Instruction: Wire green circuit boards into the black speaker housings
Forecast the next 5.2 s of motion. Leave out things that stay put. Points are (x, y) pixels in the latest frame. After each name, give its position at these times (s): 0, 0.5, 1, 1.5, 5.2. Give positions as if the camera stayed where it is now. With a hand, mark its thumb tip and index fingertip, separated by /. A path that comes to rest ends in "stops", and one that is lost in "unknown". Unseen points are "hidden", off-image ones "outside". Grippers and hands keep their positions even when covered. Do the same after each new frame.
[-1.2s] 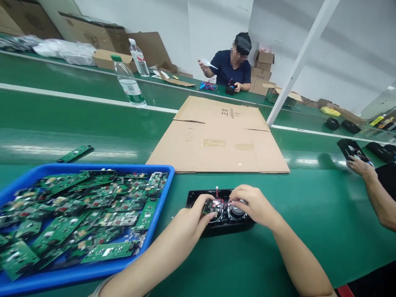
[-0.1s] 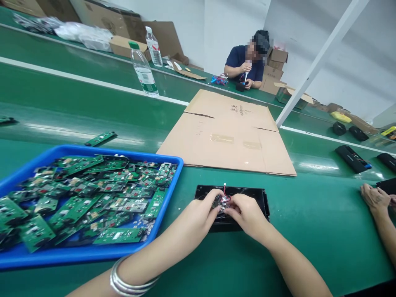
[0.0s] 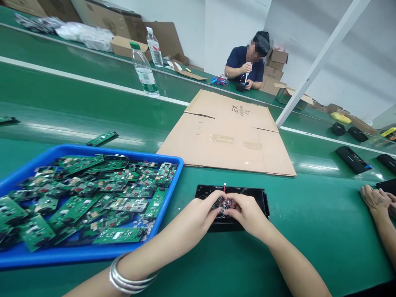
green circuit board: (220, 204) (218, 202) (213, 201) (213, 200) hidden
left hand: (220, 205)/(229, 202) (222, 205)/(229, 203) (215, 204)/(215, 201) (217, 202)/(213, 198) (224, 156)/(221, 148)
right hand: (224, 211)/(222, 204) (223, 210)/(222, 206) (233, 200)/(231, 198) (228, 206)/(227, 211) (231, 189)/(232, 178)

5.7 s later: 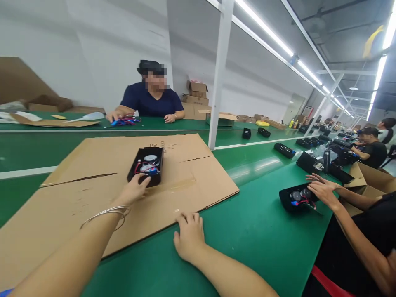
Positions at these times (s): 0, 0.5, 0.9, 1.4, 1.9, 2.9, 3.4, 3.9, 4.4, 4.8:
black speaker housing: (147, 166) (141, 221) outside outside stops
right hand: (175, 235)/(173, 223) (197, 213)/(197, 205) (211, 201)/(213, 197) (204, 204)/(206, 201) (200, 204)/(203, 201) outside outside outside outside outside

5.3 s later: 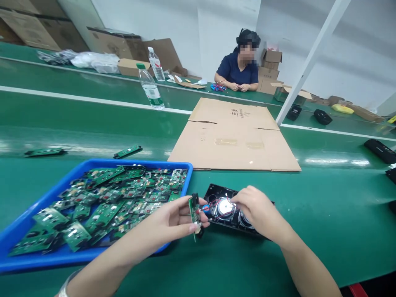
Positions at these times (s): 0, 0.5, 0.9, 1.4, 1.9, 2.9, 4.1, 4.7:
green circuit board: (195, 216) (203, 207) (210, 201) (218, 201) (215, 199) (221, 202) (213, 195) (217, 197)
right hand: (236, 203)/(227, 205) (231, 215)/(224, 214) (232, 210)/(230, 211) (231, 210)/(226, 214) (224, 222)/(219, 226) (232, 209)/(229, 205) (237, 204)/(232, 198) (235, 213)/(235, 213)

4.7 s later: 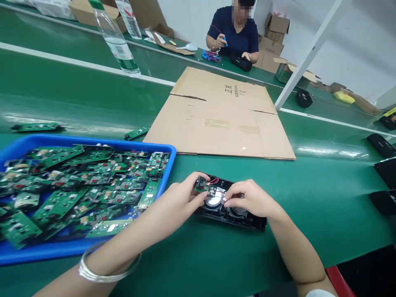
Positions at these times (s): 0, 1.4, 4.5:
green circuit board: (204, 187) (214, 193) hidden
left hand: (211, 192)/(212, 185) (215, 200)/(224, 197) (102, 180)/(89, 180)
right hand: (223, 205)/(223, 205) (223, 197)/(220, 195) (273, 198)/(275, 192)

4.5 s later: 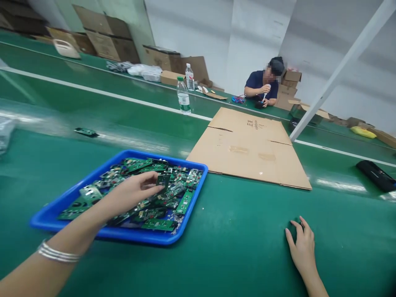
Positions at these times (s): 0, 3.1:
green circuit board: (163, 181) (234, 213)
left hand: (166, 186)/(157, 185) (237, 222)/(234, 219)
right hand: (288, 229)/(290, 223) (232, 229)/(234, 219)

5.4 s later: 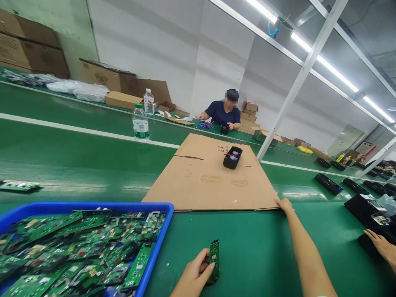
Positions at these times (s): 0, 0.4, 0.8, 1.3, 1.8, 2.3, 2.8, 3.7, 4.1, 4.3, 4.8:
green circuit board: (214, 260) (214, 259) (216, 257) (218, 255) (224, 261) (169, 211) (180, 224) (190, 225) (194, 237) stops
black speaker housing: (233, 157) (233, 157) (232, 158) (223, 179) (221, 201) (239, 245) stops
right hand: (277, 200)/(281, 200) (262, 188)/(265, 186) (227, 170)/(229, 168) (216, 194)/(217, 193) (230, 211)/(228, 209) (222, 265)/(226, 254) (201, 232)/(190, 236) (214, 226)/(207, 226) (207, 236)/(208, 256) (206, 241)/(207, 258) (207, 238)/(208, 255)

